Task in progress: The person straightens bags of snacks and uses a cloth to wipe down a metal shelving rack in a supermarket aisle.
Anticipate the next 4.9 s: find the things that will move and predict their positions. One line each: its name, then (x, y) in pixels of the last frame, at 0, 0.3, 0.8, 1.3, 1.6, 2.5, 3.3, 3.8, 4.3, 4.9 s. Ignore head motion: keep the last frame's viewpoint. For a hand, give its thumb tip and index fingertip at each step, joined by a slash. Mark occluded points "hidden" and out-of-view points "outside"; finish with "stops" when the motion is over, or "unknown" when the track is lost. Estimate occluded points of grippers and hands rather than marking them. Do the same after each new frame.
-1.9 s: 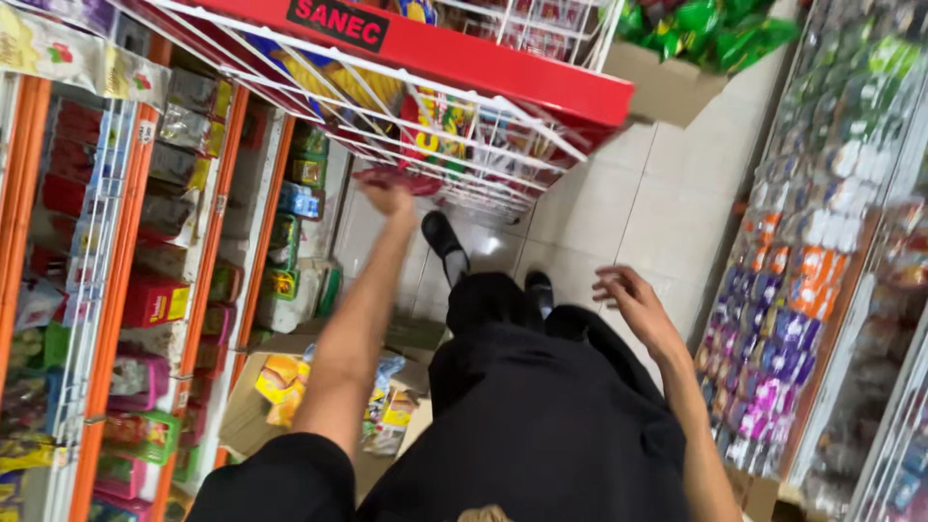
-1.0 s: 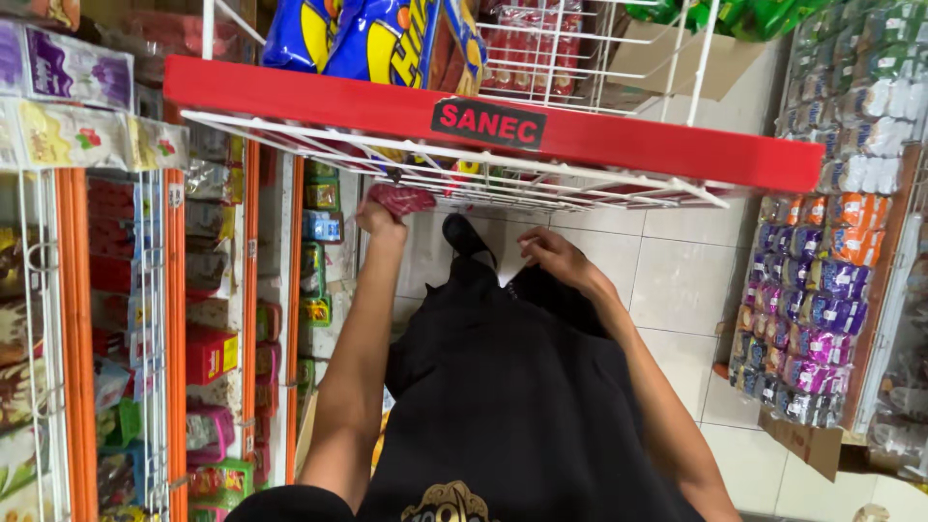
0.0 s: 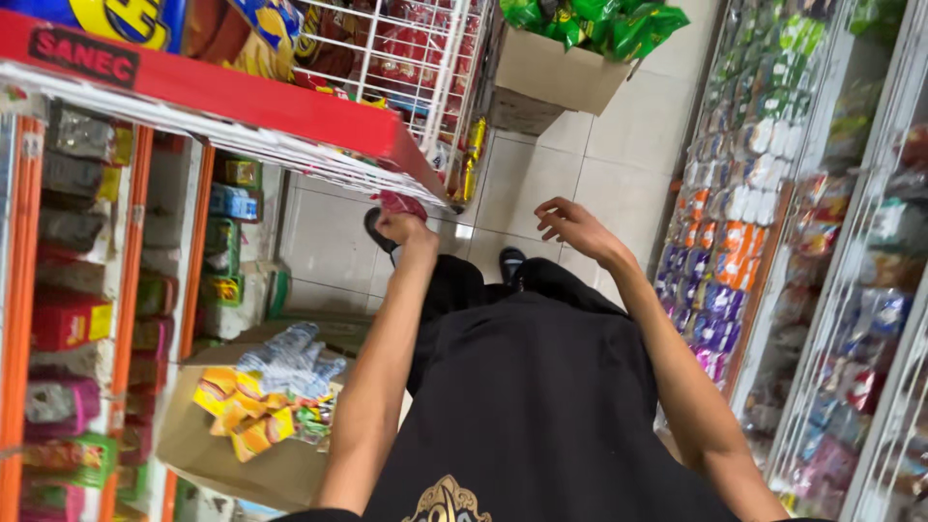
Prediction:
red cloth with white stripes: (400, 207) (505, 213) (579, 246) (602, 236) (565, 241) (355, 117) outside outside outside (344, 27)
left hand: (381, 212)/(382, 209) (481, 201)/(494, 188) (574, 262)/(549, 182) (576, 244)/(537, 190) (602, 299)/(522, 213) (217, 195)/(151, 164) (504, 89)/(475, 47) (438, 63)/(384, 38) (355, 107)/(308, 97) (343, 166)/(286, 163)
right hand: (543, 217)/(537, 216) (551, 237)/(541, 233) (609, 254)/(587, 214) (661, 210)/(605, 210) (566, 275)/(559, 234) (309, 163)/(313, 148) (428, 43)/(433, 10) outside outside (325, 66)/(322, 65)

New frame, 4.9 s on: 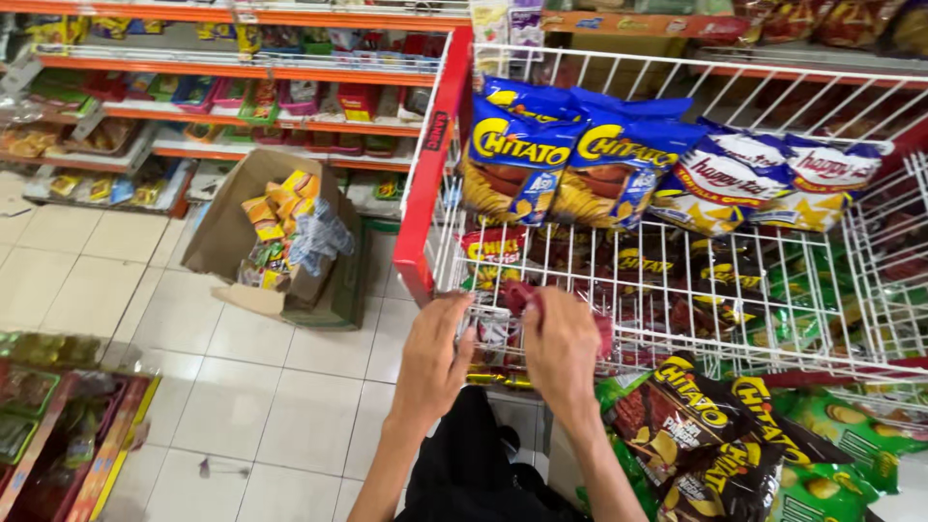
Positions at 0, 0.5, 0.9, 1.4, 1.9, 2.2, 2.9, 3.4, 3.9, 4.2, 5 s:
red cloth with white stripes: (558, 312) (496, 328) (487, 330) (495, 340) (819, 448) outside (911, 398) (858, 356) (532, 321) (367, 397) (569, 334)
left hand: (470, 331)/(466, 296) (461, 339)/(452, 296) (467, 334)/(460, 298) (470, 332)/(460, 302) (681, 368)/(691, 336) (767, 359)/(752, 321) (811, 353)/(784, 314) (552, 266)/(549, 232) (532, 251)/(549, 256) (520, 277)/(536, 281) (518, 321)/(517, 309)
right hand: (533, 303)/(534, 300) (479, 359)/(471, 335) (496, 364)/(489, 340) (488, 366)/(492, 349) (905, 493)/(889, 447) outside outside (867, 366)/(858, 347) (516, 339)/(524, 316) (415, 390)/(397, 377) (570, 322)/(583, 342)

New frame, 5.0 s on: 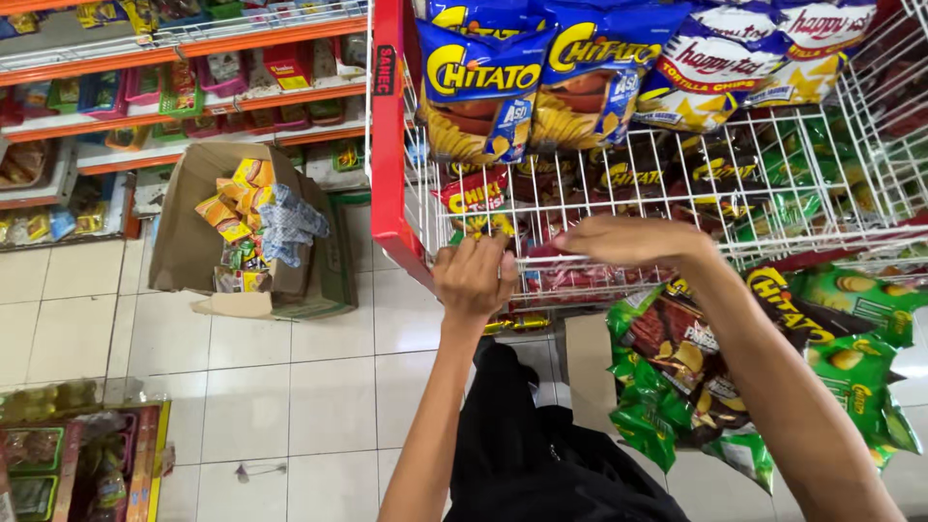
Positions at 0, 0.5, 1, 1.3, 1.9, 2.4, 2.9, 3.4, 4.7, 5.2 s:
red cloth with white stripes: (558, 252) (477, 147) (470, 200) (473, 200) (520, 230) (653, 227) (588, 132) (559, 197) (614, 214) (696, 213)
left hand: (506, 249)/(502, 239) (515, 274)/(511, 262) (511, 282)/(507, 274) (510, 282)/(503, 275) (506, 288)/(502, 275) (511, 281)/(507, 275) (537, 256)/(531, 241) (601, 264)/(603, 241) (660, 246)/(639, 207) (700, 234)/(693, 203)
right hand: (558, 240)/(574, 258) (514, 134)/(511, 159) (462, 256)/(421, 231) (450, 247)/(426, 234) (531, 251)/(523, 256) (666, 227)/(675, 247) (599, 161)/(590, 137) (577, 230)/(542, 207) (611, 215)/(592, 192) (709, 216)/(688, 209)

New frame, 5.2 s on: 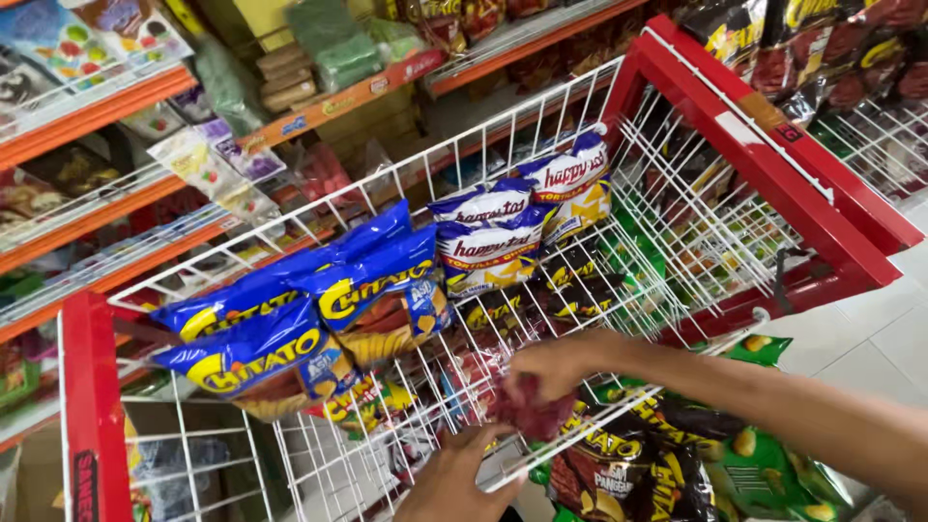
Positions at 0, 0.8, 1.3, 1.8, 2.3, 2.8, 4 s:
red cloth with white stripes: (531, 406) (557, 357) (476, 400) (726, 280) (697, 53) (698, 111) (851, 246)
left hand: (517, 477)/(509, 425) (512, 468)/(499, 437) (520, 471)/(508, 427) (611, 419)/(590, 355) (727, 193)/(686, 144) (687, 194)/(657, 155) (768, 246)/(769, 204)
right hand: (543, 407)/(522, 402) (518, 390)/(517, 386) (490, 400)/(469, 396) (766, 286)/(737, 234) (687, 50)/(701, 13) (708, 152)/(684, 115) (823, 268)/(855, 255)

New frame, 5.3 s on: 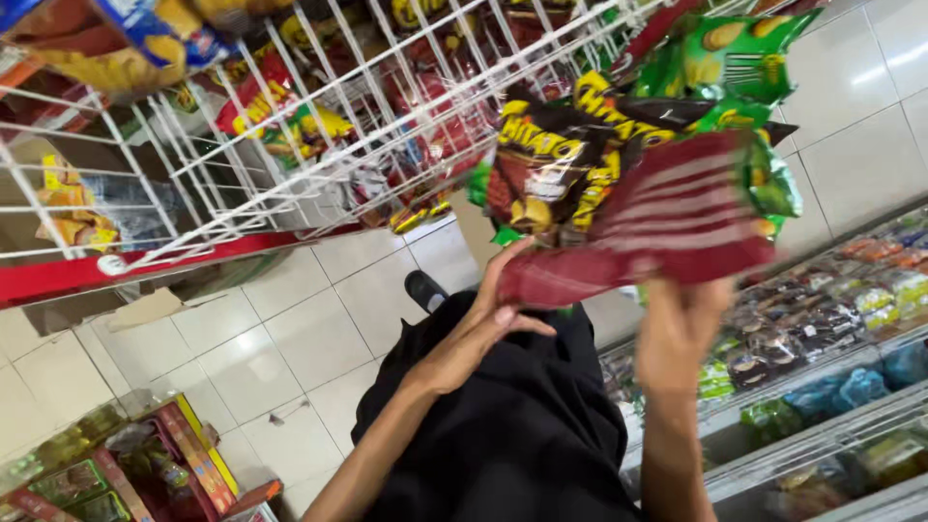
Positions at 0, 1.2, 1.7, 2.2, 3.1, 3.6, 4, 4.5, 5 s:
red cloth with white stripes: (652, 225) (220, 459) outside outside outside outside hidden hidden hidden
left hand: (520, 309)/(530, 244) (191, 454)/(170, 466) outside outside outside outside/(3, 289) outside/(2, 259) outside/(47, 338) outside
right hand: (649, 264)/(681, 234) (276, 428)/(268, 404) (7, 207)/outside (75, 456)/(110, 374) outside/(32, 364) (21, 359)/(55, 319) (78, 317)/(87, 281) (158, 315)/(158, 305) outside

